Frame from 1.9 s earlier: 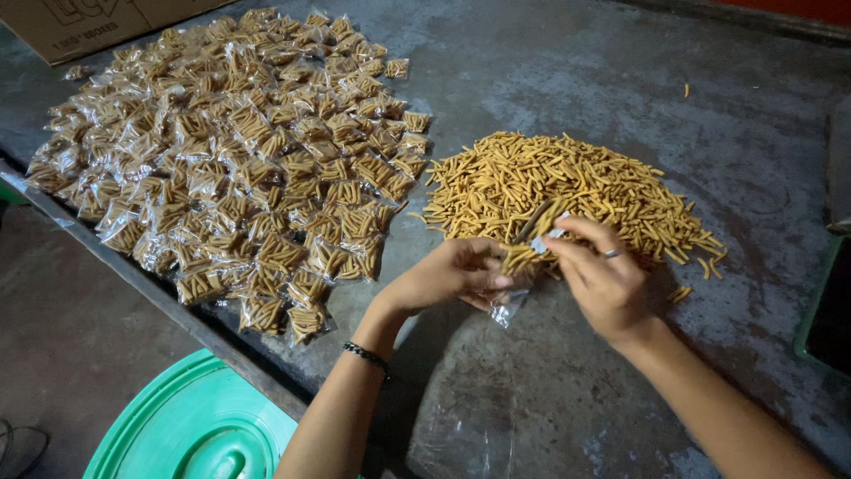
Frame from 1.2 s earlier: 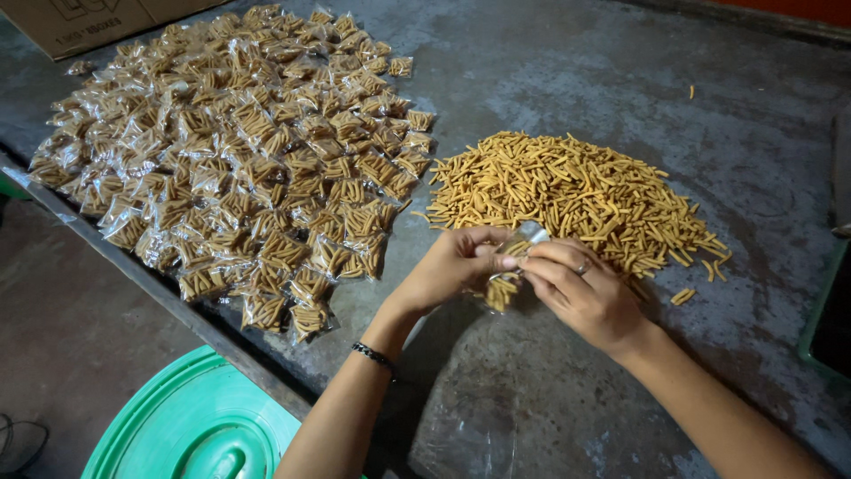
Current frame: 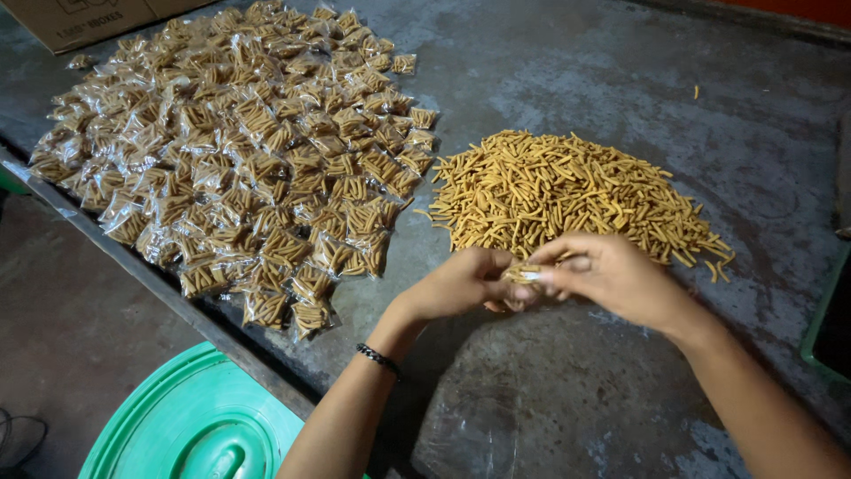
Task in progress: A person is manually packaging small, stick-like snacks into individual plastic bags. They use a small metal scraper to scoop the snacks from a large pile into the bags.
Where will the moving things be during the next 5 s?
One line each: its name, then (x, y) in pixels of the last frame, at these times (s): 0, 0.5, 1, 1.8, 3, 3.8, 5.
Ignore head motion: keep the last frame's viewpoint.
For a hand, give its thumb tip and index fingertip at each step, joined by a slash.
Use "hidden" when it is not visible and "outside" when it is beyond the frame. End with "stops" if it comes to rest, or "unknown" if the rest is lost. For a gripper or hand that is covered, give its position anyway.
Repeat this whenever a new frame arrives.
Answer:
small clear plastic snack bag: (524, 277) (528, 283) (530, 288) (530, 261) (542, 226) (377, 219) hidden
left hand: (531, 303)/(535, 293) (535, 310)/(540, 297) (537, 311)/(549, 293) (541, 299)/(552, 283) (529, 241)/(521, 242) (378, 225)/(371, 203) (470, 353)/(466, 341)
right hand: (548, 284)/(531, 271) (556, 268)/(542, 259) (557, 285)/(544, 273) (544, 279)/(542, 271) (547, 257)/(561, 255) (572, 240)/(575, 259) (530, 271)/(532, 269)

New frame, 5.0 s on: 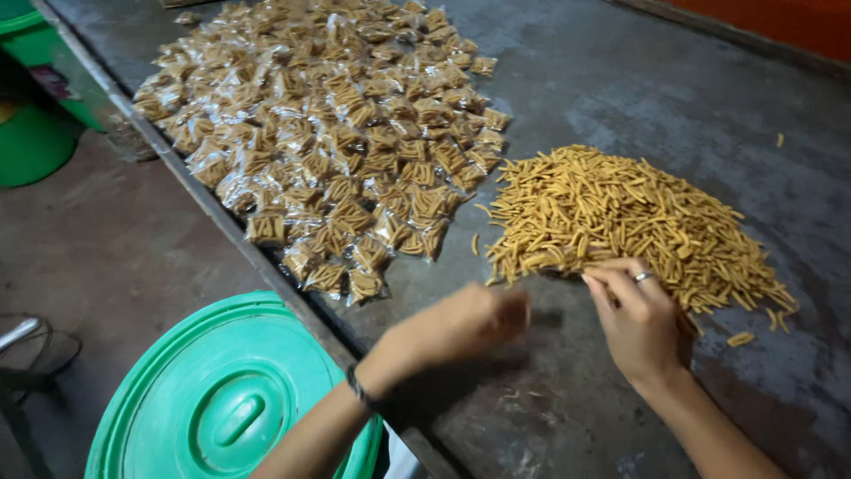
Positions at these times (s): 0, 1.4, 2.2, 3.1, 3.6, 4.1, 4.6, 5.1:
small metal scraper: hidden (593, 248) (628, 235) stops
small clear plastic snack bag: hidden (541, 275) (561, 290) (580, 288) (588, 302) (597, 292) (587, 289) (589, 295)
left hand: (518, 347)/(514, 336) (548, 274)/(548, 275) (560, 308)/(563, 299) (573, 312)/(589, 291) (580, 323)/(596, 315) (585, 309)/(592, 315) (587, 306)/(587, 311) (593, 309)/(606, 282)
right hand: (588, 281)/(590, 280) (612, 274)/(609, 268) (618, 260)/(610, 241) (641, 299)/(635, 296) (620, 303)/(612, 300) (615, 283)/(605, 254) (613, 281)/(600, 259) (598, 289)/(590, 290)

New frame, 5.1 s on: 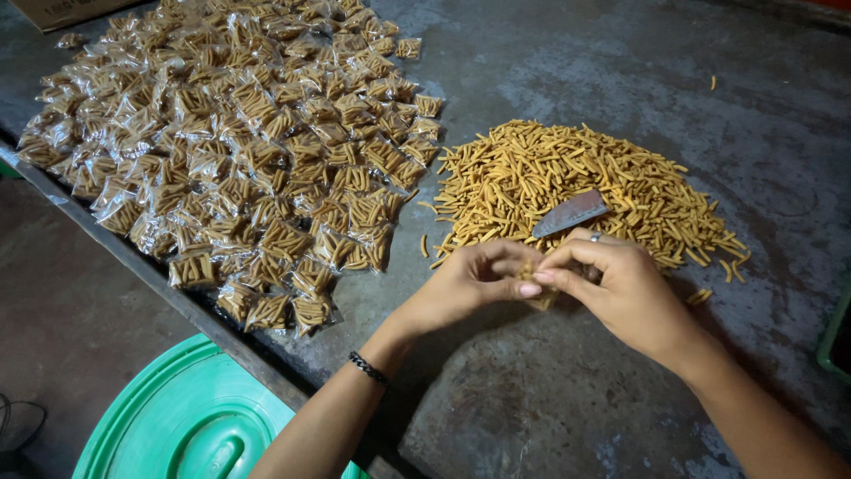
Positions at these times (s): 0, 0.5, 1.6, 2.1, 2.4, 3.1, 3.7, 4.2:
small metal scraper: (572, 214) (572, 214) (572, 214) (572, 214) (572, 214) (561, 213) (582, 236) (601, 256)
small clear plastic snack bag: (536, 285) (528, 284) (539, 258) (537, 270) (384, 173) hidden hidden hidden
small clear plastic snack bag: hidden hidden hidden hidden hidden hidden (493, 409) (552, 256)
left hand: (541, 300)/(552, 267) (518, 263)/(524, 259) (524, 270)/(518, 260) (541, 290)/(554, 261) (382, 165)/(387, 167) (422, 291)/(416, 277) (487, 417)/(476, 405) (540, 258)/(541, 259)
right hand: (542, 278)/(536, 280) (549, 284)/(541, 276) (551, 260)/(562, 266) (556, 259)/(564, 272) (537, 276)/(539, 301) (595, 250)/(572, 235) (502, 259)/(519, 268) (613, 266)/(609, 262)

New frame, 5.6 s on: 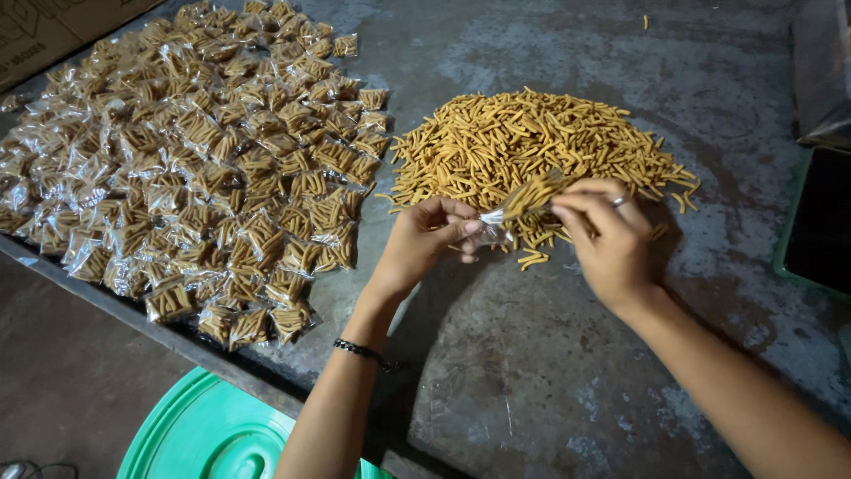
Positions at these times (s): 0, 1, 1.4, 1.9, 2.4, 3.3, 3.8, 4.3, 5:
small metal scraper: (532, 200) (545, 186) (529, 221) hidden hidden hidden hidden (567, 230) (567, 230)
small clear plastic snack bag: (492, 229) (509, 255) (513, 245) (513, 239) (524, 250) (509, 210) (524, 230) hidden hidden
left hand: (482, 232)/(478, 221) (516, 274)/(517, 250) (511, 265)/(512, 257) (522, 258)/(521, 238) (533, 279)/(535, 249) (497, 227)/(494, 216) (504, 241)/(518, 223) (247, 140)/(253, 141) (112, 102)/(110, 94)
right hand: (560, 211)/(558, 206) (578, 198)/(564, 197) (554, 225)/(543, 229) (543, 248)/(548, 244) (521, 249)/(518, 236) (524, 236)/(536, 234) (546, 223)/(550, 234) (485, 299)/(492, 317) (513, 279)/(519, 278)

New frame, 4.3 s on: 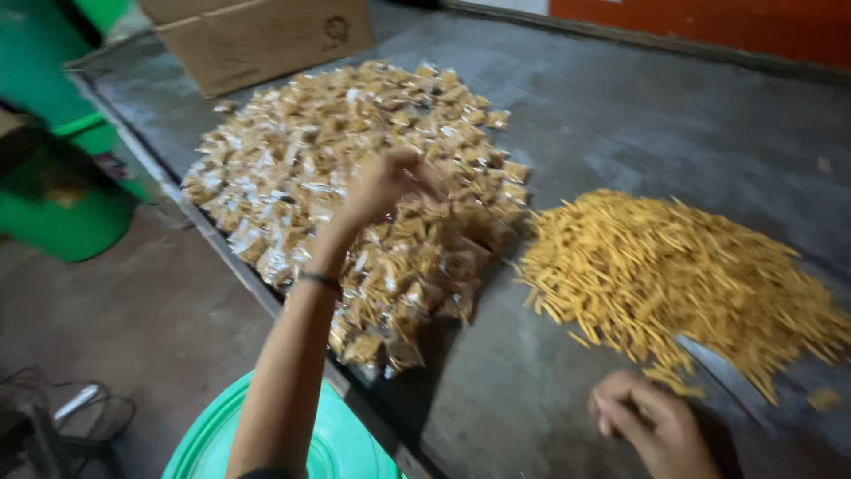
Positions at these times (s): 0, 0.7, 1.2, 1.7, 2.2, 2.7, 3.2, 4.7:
small metal scraper: (718, 369) (718, 369) (733, 358) (733, 372) (719, 372) (720, 380) (706, 451) (637, 367)
pile of loose yellow snack sticks: (678, 283) (678, 283) (686, 288) (723, 296) (731, 292) (733, 294) (740, 302) (736, 291)
left hand: (425, 192)/(432, 196) (327, 136)/(330, 131) (597, 311)/(551, 243) (639, 261)/(610, 262) (508, 247)/(508, 248) (594, 235)/(568, 205) (631, 291)/(618, 261) (576, 313)/(569, 306)
right hand: (608, 407)/(608, 427) (638, 393)/(643, 394) (776, 395)/(784, 411) (774, 402)/(790, 424) (761, 408)/(777, 415) (767, 413)/(776, 422) (748, 465)/outside (653, 401)/(651, 395)

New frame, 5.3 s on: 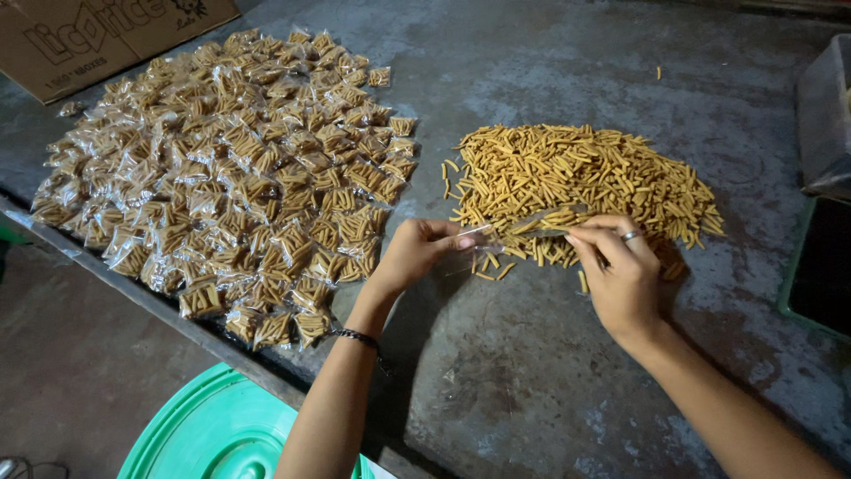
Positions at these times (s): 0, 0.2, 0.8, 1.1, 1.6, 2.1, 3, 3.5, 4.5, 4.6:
small metal scraper: (548, 222) (540, 229) (575, 208) (587, 248) (564, 221) (542, 237) (548, 265) hidden hidden hidden
small clear plastic snack bag: (475, 247) (486, 255) (506, 270) (501, 262) (509, 269) (510, 289) (520, 290) stops
left hand: (470, 249)/(471, 244) (482, 254)/(484, 248) (503, 286)/(515, 276) (503, 278)/(511, 268) (509, 291)/(519, 282) (519, 308)/(530, 293) (525, 316)/(535, 299) (529, 313)/(539, 308) (527, 311)/(544, 300) (528, 305)/(543, 304)
right hand: (572, 241)/(572, 235) (563, 250)/(560, 245) (616, 222)/(602, 206) (621, 262)/(608, 267) (607, 233)/(602, 226) (570, 255)/(561, 252) (550, 253)/(544, 240) (539, 279)/(529, 269) (553, 272)/(541, 259) (564, 250)/(548, 234)

